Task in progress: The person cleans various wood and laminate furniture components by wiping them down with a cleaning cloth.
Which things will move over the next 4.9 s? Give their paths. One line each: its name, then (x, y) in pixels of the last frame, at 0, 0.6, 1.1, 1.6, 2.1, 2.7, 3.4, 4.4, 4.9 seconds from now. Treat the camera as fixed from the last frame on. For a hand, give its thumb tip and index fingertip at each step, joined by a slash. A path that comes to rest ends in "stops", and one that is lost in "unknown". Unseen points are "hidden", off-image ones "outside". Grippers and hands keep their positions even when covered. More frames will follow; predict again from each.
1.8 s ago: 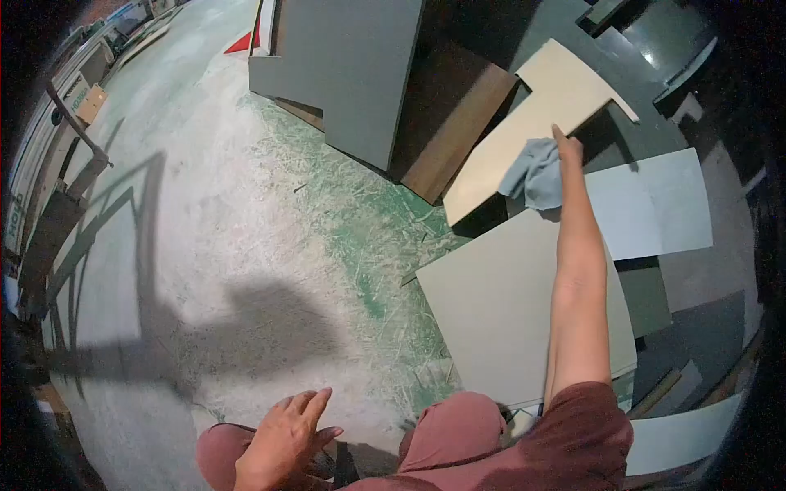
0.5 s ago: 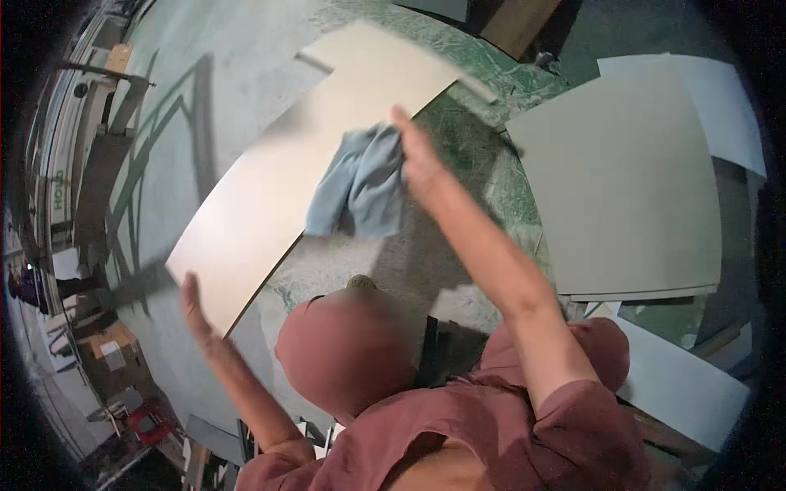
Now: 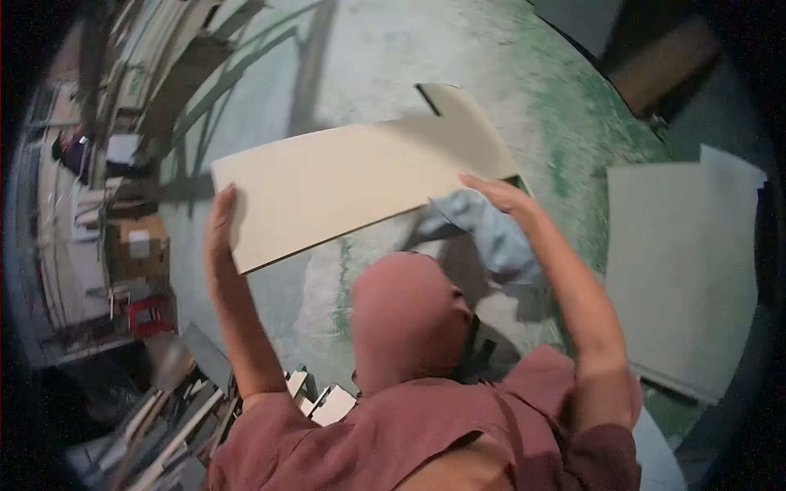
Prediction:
light blue cleaning cloth: (485, 231) (341, 165) (478, 98) (257, 137) (435, 93) (502, 168) (458, 150) (495, 207) (398, 190)
cream notched panel: (362, 178) (388, 148) (356, 172) (381, 150) (362, 170) (368, 160) (361, 166) (349, 182) (331, 165)
left hand: (201, 181)/(235, 171) (189, 157)/(223, 141) (186, 170)/(193, 161) (196, 147)/(209, 143) (211, 175)/(212, 165) (212, 160)/(217, 159) (184, 165)/(184, 157) (239, 189)/(260, 199) (235, 241)/(248, 228)
right hand: (461, 173)/(453, 192) (315, 149)/(309, 116) (491, 61)/(504, 65) (262, 191)/(245, 140) (443, 96)/(443, 83) (503, 160)/(508, 151) (457, 154)/(456, 134) (502, 182)/(502, 185) (407, 174)/(399, 184)

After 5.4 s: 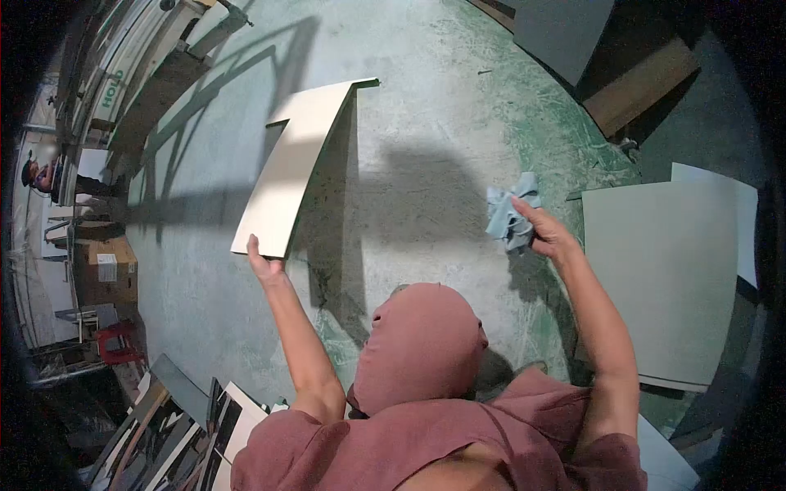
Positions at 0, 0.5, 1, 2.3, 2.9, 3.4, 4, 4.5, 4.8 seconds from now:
light blue cleaning cloth: (510, 211) (570, 254) (628, 202) (645, 107) (652, 117) hidden hidden hidden hidden
cream notched panel: (292, 166) (321, 165) (378, 139) stops
left hand: (252, 234)/(260, 223) (296, 250)/(308, 253) (440, 169)/(419, 155) (455, 288)/(398, 242) (417, 318)/(370, 274) (446, 338)/(478, 258) (512, 352)/(537, 283) (500, 342)/(509, 266) (718, 276)/(731, 236)
right hand: (517, 199)/(504, 208) (581, 236)/(567, 254) (642, 194)/(632, 192) (652, 98)/(655, 100) (658, 105)/(663, 107) unknown

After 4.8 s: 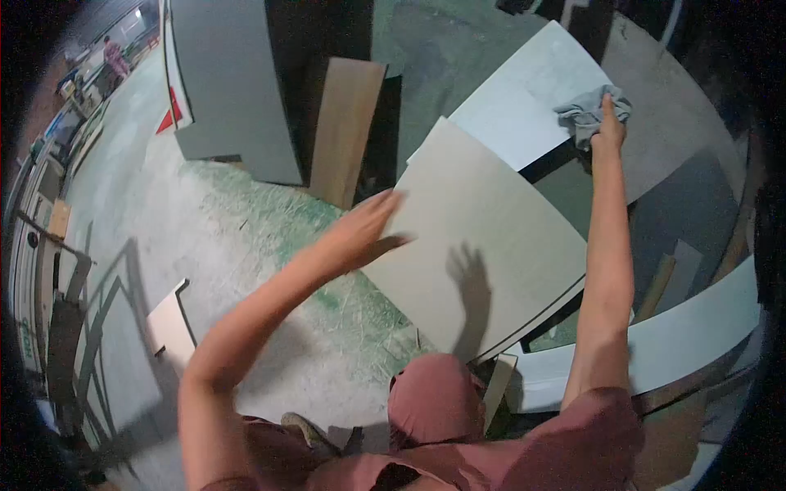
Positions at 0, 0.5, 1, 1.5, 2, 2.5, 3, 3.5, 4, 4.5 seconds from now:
light blue cleaning cloth: (589, 114) (588, 116) (589, 117) (586, 115) (544, 117) (602, 237) (578, 406) (509, 421) (504, 434) (508, 472)
pair of large grey-beige panels: (467, 239) (481, 243) (474, 245) (445, 284) (426, 297) (461, 281) (471, 252) (469, 250) (464, 245) (464, 245)
pale blue-white notched panel: (528, 98) (538, 90) (526, 106) (502, 133) (462, 147) (465, 99) stops
left hand: (407, 241)/(401, 194) (517, 188)/(509, 158) (497, 202)/(476, 166) (446, 281)/(429, 222) (430, 301)/(414, 243) (461, 243)/(453, 195) (499, 195)/(486, 170) (499, 181)/(492, 163) (504, 196)/(510, 175) (362, 206)/(358, 212)
right hand: (608, 96)/(610, 103) (605, 96)/(606, 97) (604, 95)/(604, 99) (599, 91)/(598, 92) (557, 95)/(561, 98) (595, 198)/(591, 189) (592, 398)/(591, 396) (509, 418)/(513, 415) (500, 432)/(505, 432) (514, 467)/(518, 466)

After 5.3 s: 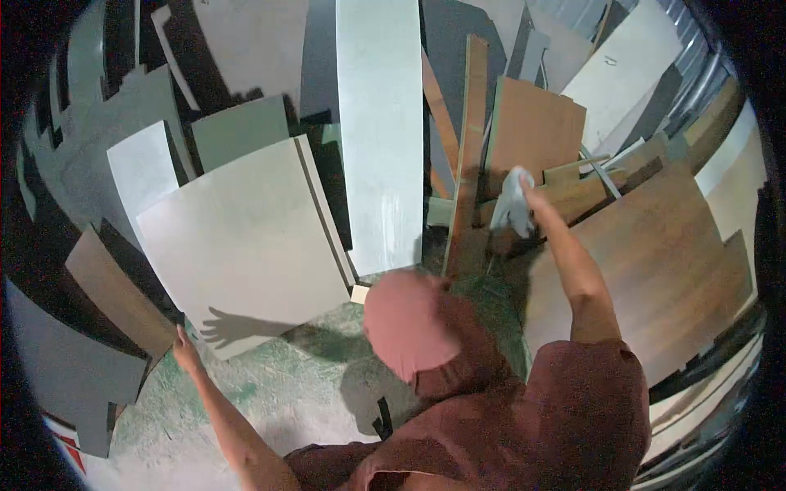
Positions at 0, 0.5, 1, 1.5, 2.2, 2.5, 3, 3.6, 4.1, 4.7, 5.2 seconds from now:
light blue cleaning cloth: (512, 204) (476, 139) (354, 223) (130, 418) outside outside outside (192, 427) outside outside outside
long reddish-brown notched board: (469, 153) (467, 168) (362, 260) (186, 419) outside outside outside outside outside outside outside
left hand: (183, 326)/(183, 334) (149, 380)/(148, 378) unknown
right hand: (520, 176)/(523, 189) (471, 123)/(469, 134) unknown

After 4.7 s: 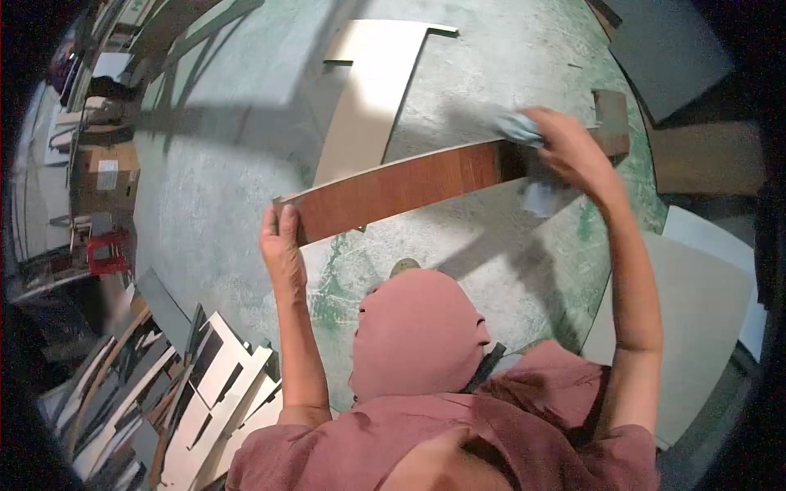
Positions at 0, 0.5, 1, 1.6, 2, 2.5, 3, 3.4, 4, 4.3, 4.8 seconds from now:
light blue cleaning cloth: (531, 153) (519, 165) (475, 156) (604, 155) (618, 129) (483, 161) (486, 220) (484, 171) (486, 211) (472, 152) (520, 201)
long reddish-brown notched board: (442, 174) (462, 182) (505, 154) (514, 131) (521, 85) (360, 113) (401, 154) (384, 153) (366, 158) (363, 159) (363, 168)
left hand: (288, 209)/(283, 198) (282, 227)/(282, 206) (256, 180)/(272, 167) (228, 150)/(249, 133) (524, 136)/(504, 91) (178, 66)/(222, 43) (251, 93)/(299, 36) (236, 105)/(276, 47) (228, 127)/(255, 76) (215, 132)/(249, 72) (210, 174)/(252, 72)
right hand: (536, 145)/(514, 116) (532, 175)/(505, 144) (510, 150)/(481, 119) (596, 165)/(591, 149) (609, 132)/(609, 105) (444, 175)/(433, 131) (479, 225)/(495, 212) (465, 175)/(488, 161) (465, 211)/(482, 205) (469, 170)/(471, 148) (522, 207)/(516, 186)

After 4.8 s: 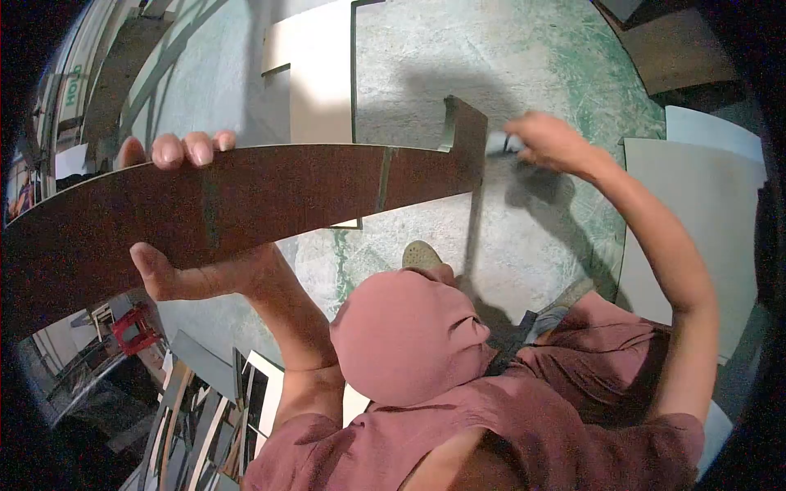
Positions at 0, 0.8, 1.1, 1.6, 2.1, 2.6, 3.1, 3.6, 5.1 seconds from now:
light blue cleaning cloth: (510, 147) (503, 142) (496, 100) (481, 202) (461, 149) (491, 57) hidden (456, 63) (400, 177)
long reddish-brown notched board: (295, 190) (279, 193) (291, 218) (270, 175) (230, 211) (40, 144) (100, 154) (228, 163) (342, 150)
left hand: (135, 275)/(128, 148) (121, 313)/(113, 261) (126, 329)/(115, 268) (115, 279)/(124, 244) (133, 381)/(74, 214) unknown
right hand: (514, 154)/(499, 132) (528, 122)/(510, 121) (508, 84)/(486, 87) (479, 188)/(478, 197) (454, 93)/(449, 107) outside unknown

